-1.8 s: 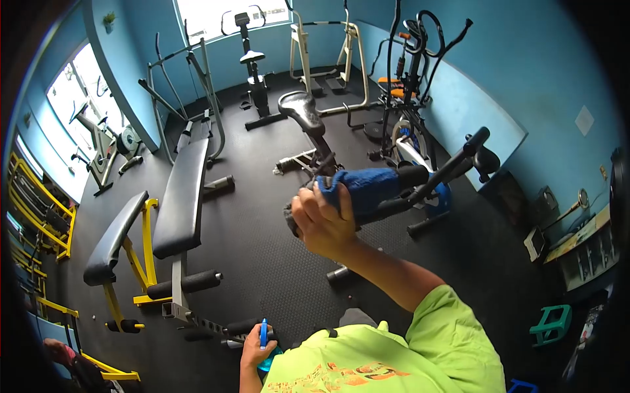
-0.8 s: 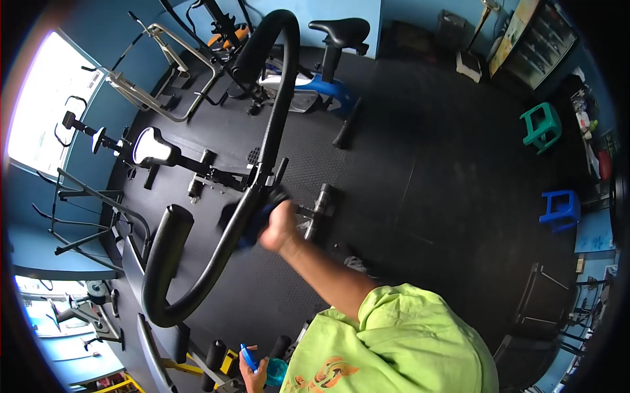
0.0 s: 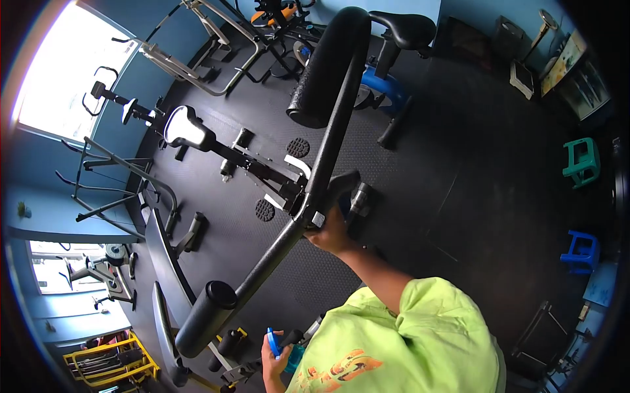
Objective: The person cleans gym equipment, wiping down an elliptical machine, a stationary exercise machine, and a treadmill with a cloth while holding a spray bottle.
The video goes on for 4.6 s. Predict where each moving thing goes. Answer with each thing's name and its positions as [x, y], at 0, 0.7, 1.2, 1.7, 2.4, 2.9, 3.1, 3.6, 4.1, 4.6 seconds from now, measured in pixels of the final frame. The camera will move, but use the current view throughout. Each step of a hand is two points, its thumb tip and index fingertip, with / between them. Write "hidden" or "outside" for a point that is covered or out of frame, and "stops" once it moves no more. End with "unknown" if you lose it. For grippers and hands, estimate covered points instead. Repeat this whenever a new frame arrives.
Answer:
blue and gray cleaning cloth: [340, 193] [345, 248] [309, 228] [319, 190] [285, 237] [271, 215] [281, 208] [295, 211] [290, 208] [325, 272]
teal spray bottle with blue nozzle: [285, 353] [305, 361] [310, 367] [329, 334] [314, 324] [314, 324] [314, 321] [309, 313] [316, 317] [327, 357]
left hand: [291, 346]/[280, 336] [309, 354]/[296, 343] [311, 361]/[301, 352] [332, 333]/[324, 328] [317, 323]/[309, 317] [317, 325]/[310, 319] [317, 321]/[310, 315] [312, 311]/[306, 306] [319, 316]/[312, 310] [332, 357]/[321, 351]
right hand: [303, 222]/[311, 199] [342, 235]/[344, 229] [314, 231]/[301, 220] [328, 202]/[324, 192] [294, 241]/[284, 241] [276, 215]/[271, 211] [291, 215]/[280, 203] [292, 213]/[293, 205] [289, 208]/[285, 200] [318, 269]/[326, 258]

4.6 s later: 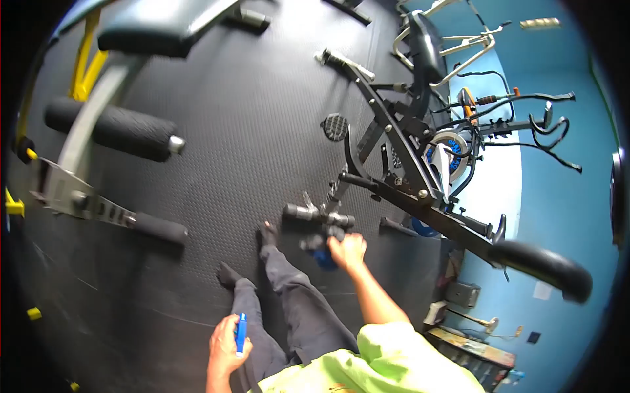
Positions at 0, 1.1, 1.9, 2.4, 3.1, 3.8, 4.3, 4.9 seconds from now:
blue and gray cleaning cloth: [324, 248] [427, 330] [454, 222] [397, 180] [391, 164] [389, 152] [404, 189] [400, 193]
teal spray bottle with blue nozzle: [240, 336] [434, 337] [460, 275] [447, 257] [440, 255] [430, 254] [431, 255] [434, 263]
left hand: [247, 343]/[237, 321] [436, 335]/[442, 319] [457, 274]/[461, 259] [444, 256]/[442, 244] [438, 256]/[434, 245] [429, 254]/[424, 244] [430, 255]/[426, 245] [433, 263]/[429, 253]
right hand: [331, 240]/[341, 241] [432, 328]/[430, 319] [457, 225]/[452, 214] [399, 193]/[395, 178] [391, 169]/[388, 165] [389, 153]/[388, 146] [405, 198]/[399, 194] [399, 204]/[394, 200]

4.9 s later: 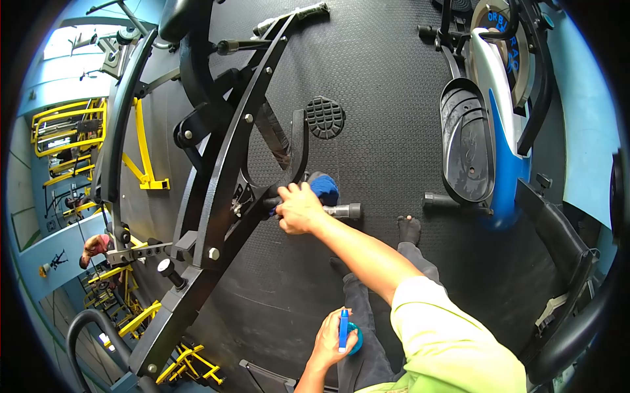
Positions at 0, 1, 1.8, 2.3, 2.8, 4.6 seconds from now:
blue and gray cleaning cloth: [317, 191] outside outside hidden hidden outside
teal spray bottle with blue nozzle: [348, 334] outside outside outside outside outside
left hand: [356, 332]/[346, 312] outside outside unknown
right hand: [285, 222]/[284, 214] outside unknown

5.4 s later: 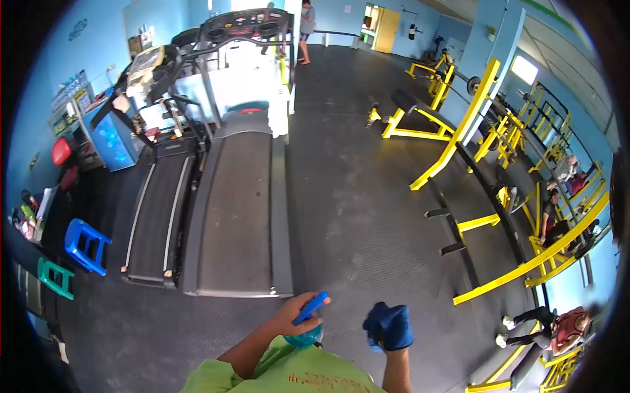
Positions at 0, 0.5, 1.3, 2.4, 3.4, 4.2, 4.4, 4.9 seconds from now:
blue and gray cleaning cloth: [388, 326] [409, 187] [364, 93] [314, 38] [292, 41] [288, 19] stops
teal spray bottle with blue nozzle: [306, 322] [354, 200] [339, 104] [310, 63] [307, 47] [301, 43] stops
left hand: [319, 322]/[326, 301] [363, 198]/[364, 186] [342, 103]/[336, 97] [311, 64]/[306, 61] [310, 49]/[306, 45] [301, 43]/[294, 41] stops
right hand: [385, 317]/[385, 318] [397, 193]/[398, 186] [361, 91]/[356, 90] [308, 41]/[306, 36] [286, 43]/[286, 39] [287, 20]/[288, 15] [289, 27]/[288, 22] [291, 28]/[286, 23]

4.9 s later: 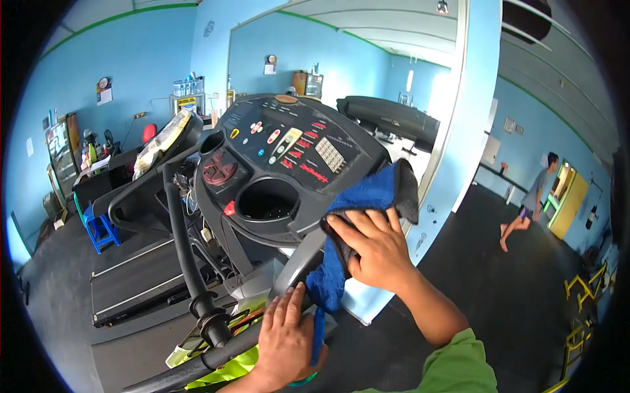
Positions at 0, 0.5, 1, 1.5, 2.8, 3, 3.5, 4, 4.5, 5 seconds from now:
blue and gray cleaning cloth: [362, 216] [321, 210] [318, 226] [308, 276] [306, 289] [301, 288] [301, 292] [369, 161] [320, 140] [274, 130]
teal spray bottle with blue nozzle: [315, 352] [322, 333] [282, 377] hidden [64, 249] [72, 239] [119, 188] [152, 140] [179, 137] [175, 138]
left hand: [322, 343]/[311, 314] [324, 335]/[311, 310] [291, 375]/[280, 340] unknown
right hand: [352, 252]/[338, 220] [319, 234]/[310, 201] [310, 233]/[316, 220] [306, 276]/[323, 252] [316, 300]/[343, 279] [307, 300]/[340, 279] [301, 309]/[334, 288] [348, 179]/[366, 157] [288, 177]/[299, 152] [262, 146]/[279, 121]

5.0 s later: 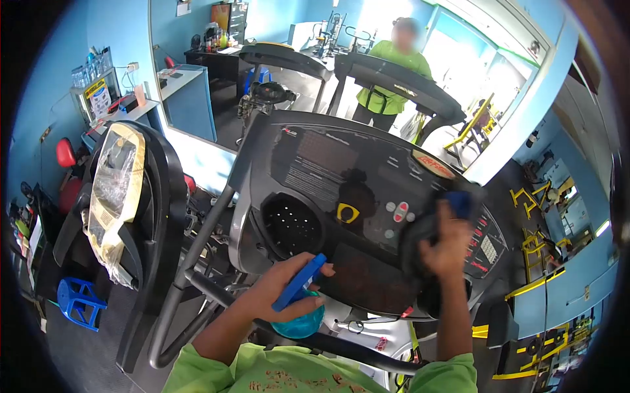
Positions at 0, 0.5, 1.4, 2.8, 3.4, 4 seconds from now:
blue and gray cleaning cloth: [443, 226] [384, 206] [274, 162] [251, 193] [242, 200] [272, 189]
teal spray bottle with blue nozzle: [298, 302] [261, 288] [222, 291] [187, 339] [195, 335] [207, 337]
left hand: [320, 306]/[328, 269] [281, 289]/[289, 257] [239, 289]/[237, 258] [196, 335]/[183, 314] [204, 334]/[190, 310] [217, 335]/[207, 315]
right hand: [425, 242]/[438, 205] [374, 230]/[382, 185] [280, 197]/[269, 162] [237, 217]/[236, 194] [245, 223]/[245, 207] [273, 193]/[283, 183]

